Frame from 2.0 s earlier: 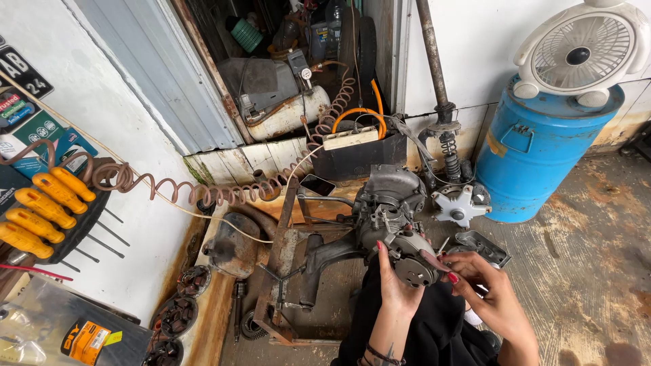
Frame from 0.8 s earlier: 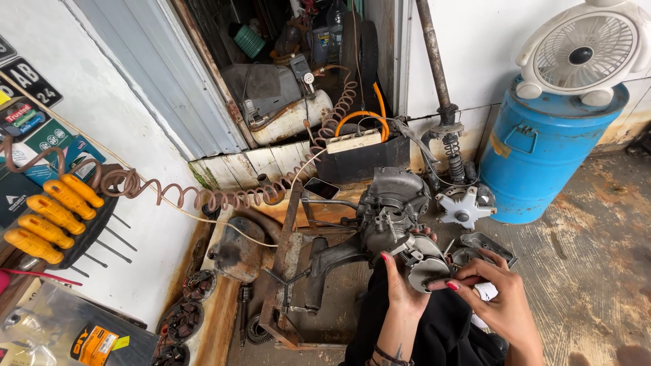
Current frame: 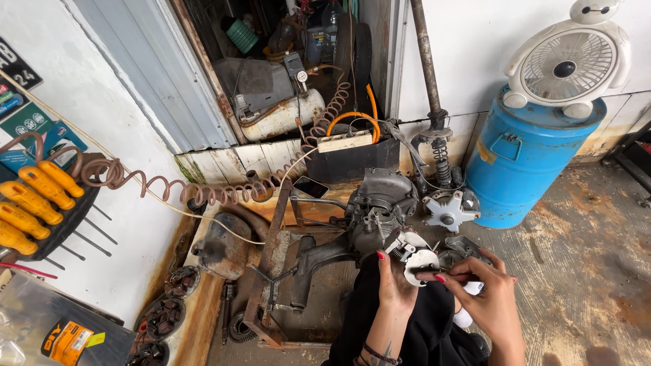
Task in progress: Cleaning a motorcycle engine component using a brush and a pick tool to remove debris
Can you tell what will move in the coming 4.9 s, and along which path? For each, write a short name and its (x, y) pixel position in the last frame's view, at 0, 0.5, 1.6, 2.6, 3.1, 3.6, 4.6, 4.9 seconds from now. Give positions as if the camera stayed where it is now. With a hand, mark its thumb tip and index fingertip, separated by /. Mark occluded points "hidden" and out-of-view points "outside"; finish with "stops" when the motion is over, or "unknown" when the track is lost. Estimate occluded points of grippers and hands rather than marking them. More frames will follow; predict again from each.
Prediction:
red-handled cleaning brush: (450, 277) (451, 272) (448, 264) (437, 284) (445, 266) (433, 284) (442, 265) (437, 276)
left hand: (379, 254)/(405, 232) (381, 254)/(401, 231) (379, 256)/(403, 235) (375, 253)/(389, 237) (378, 252)/(390, 236) (375, 252)/(387, 234) stops
right hand: (439, 279)/(454, 279) (443, 272)/(457, 277) (450, 267)/(449, 267) (433, 282)/(433, 280) (441, 269)/(443, 267) (429, 281)/(431, 281) (442, 266)/(441, 263) (435, 278)/(436, 275)

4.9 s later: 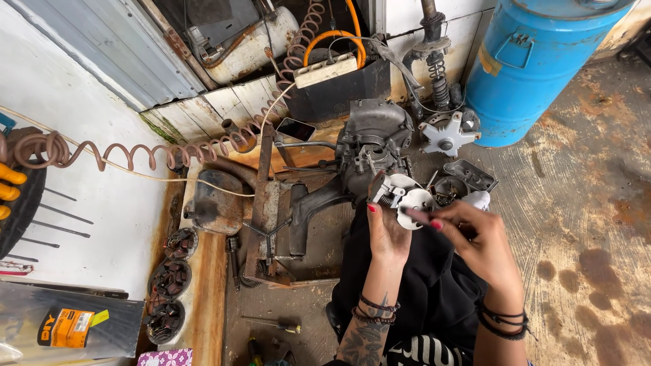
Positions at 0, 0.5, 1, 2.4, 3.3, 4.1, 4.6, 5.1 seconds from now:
red-handled cleaning brush: (435, 221) (442, 213) (433, 213) (437, 220) (432, 217) (442, 222) (445, 218) (447, 213)
left hand: (372, 201)/(377, 175) (373, 206)/(382, 174) (369, 200)/(375, 171) (365, 208)/(386, 173) (374, 211)/(390, 176) stops
right hand: (434, 223)/(434, 219) (438, 215)/(443, 205) (427, 216)/(432, 212) (434, 226)/(439, 226) (429, 221)/(431, 218) (439, 226)/(437, 223) (441, 223)/(443, 218) (443, 215)/(445, 216)

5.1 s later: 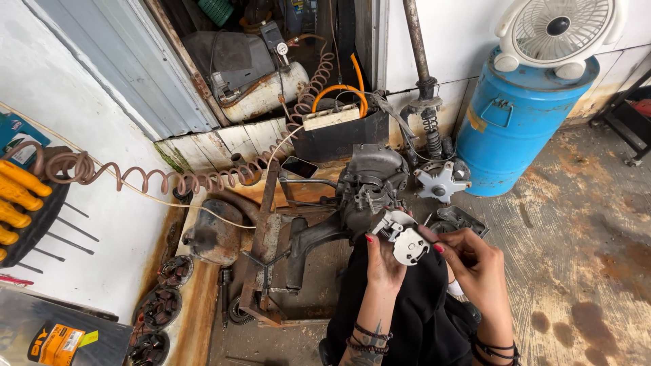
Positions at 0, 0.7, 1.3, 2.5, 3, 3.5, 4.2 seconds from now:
red-handled cleaning brush: (441, 244) (438, 249) (436, 260) (443, 240) (434, 238) (436, 239) (431, 244)
right hand: (438, 246)/(440, 247) (435, 252)/(437, 253) (431, 262)/(433, 262) (441, 242)/(445, 245) (433, 240)/(437, 243) (432, 242)/(435, 241) (428, 248)/(427, 248)

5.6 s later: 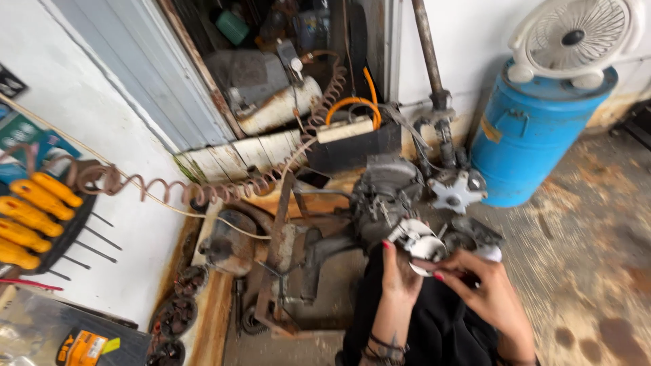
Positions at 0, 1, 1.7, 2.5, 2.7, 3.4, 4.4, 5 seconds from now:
silver metal gear selector housing: (418, 246) (409, 250) (406, 253) (409, 254) (410, 254) (423, 262) (408, 250) (419, 249)
red-handled cleaning brush: (442, 269) (452, 282) (446, 268) (453, 273) (466, 278) (488, 273) (455, 269) (473, 269)
left hand: (386, 244)/(409, 219) (369, 237)/(406, 215) (366, 238)/(404, 219) (368, 244)/(406, 225) (367, 246)/(406, 226) (391, 272)/(419, 243) (364, 244)/(386, 217) (379, 246)/(398, 228)
right hand: (439, 275)/(444, 275) (449, 287)/(450, 282) (444, 273)/(444, 270) (450, 276)/(456, 278) (461, 283)/(463, 281) (456, 278)/(473, 281) (419, 292)/(430, 237) (447, 266)/(437, 238)

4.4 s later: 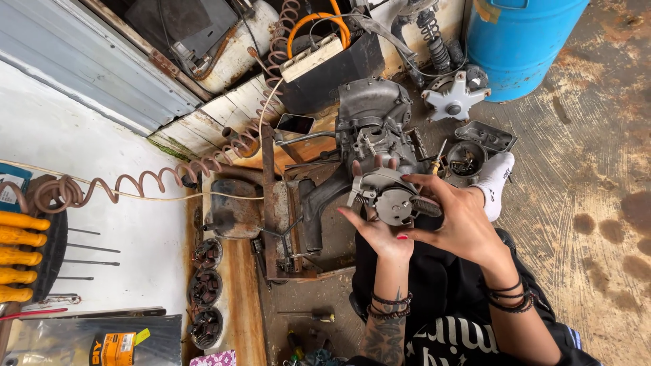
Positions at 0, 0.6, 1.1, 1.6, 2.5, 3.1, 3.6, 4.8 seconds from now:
silver metal gear selector housing: (387, 195) (402, 189) (368, 179) (373, 193) (390, 187) (391, 187) (388, 190) (385, 194)
red-handled cleaning brush: (439, 206) (459, 203) (513, 205) (445, 190) (450, 195) (433, 194) (427, 194) (441, 216)
left hand: (340, 197)/(359, 161) (362, 192)/(381, 166) (334, 180)/(373, 163) (342, 199)/(377, 173) (370, 192)/(383, 167) (373, 196)/(385, 167) (365, 197)/(384, 170) (355, 204)/(379, 172)
right hand: (404, 237)/(407, 177) (426, 209)/(418, 174) (532, 201)/(504, 185) (445, 187)/(445, 185) (458, 199)/(457, 197) (440, 198)/(444, 206) (432, 198)/(437, 206) (449, 217)/(434, 214)

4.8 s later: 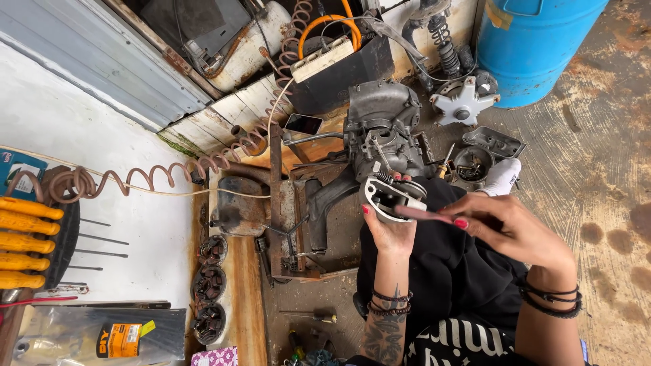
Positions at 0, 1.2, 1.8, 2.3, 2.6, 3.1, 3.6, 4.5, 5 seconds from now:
silver metal gear selector housing: (395, 197) (384, 198) (387, 199) (395, 201) (398, 200) (394, 204) (401, 204) (413, 209) (416, 209)
red-handled cleaning brush: (452, 221) (469, 224) (472, 222) (477, 227) (478, 227) (481, 238) (445, 217) (483, 211) (477, 217)
left hand: (364, 206)/(388, 175) (351, 207)/(372, 175) (356, 207)/(385, 179) (367, 209)/(387, 180) (370, 210)/(391, 180) (360, 209)/(391, 182) (371, 212)/(392, 182) (390, 218)/(406, 185) (400, 218)/(412, 185)
right hand: (460, 222)/(444, 218) (479, 229)/(462, 219) (483, 229)/(466, 218) (485, 234)/(471, 226) (486, 234)/(472, 226) (489, 238)/(469, 240) (452, 223)/(442, 217) (491, 220)/(474, 213) (488, 220)/(470, 226)

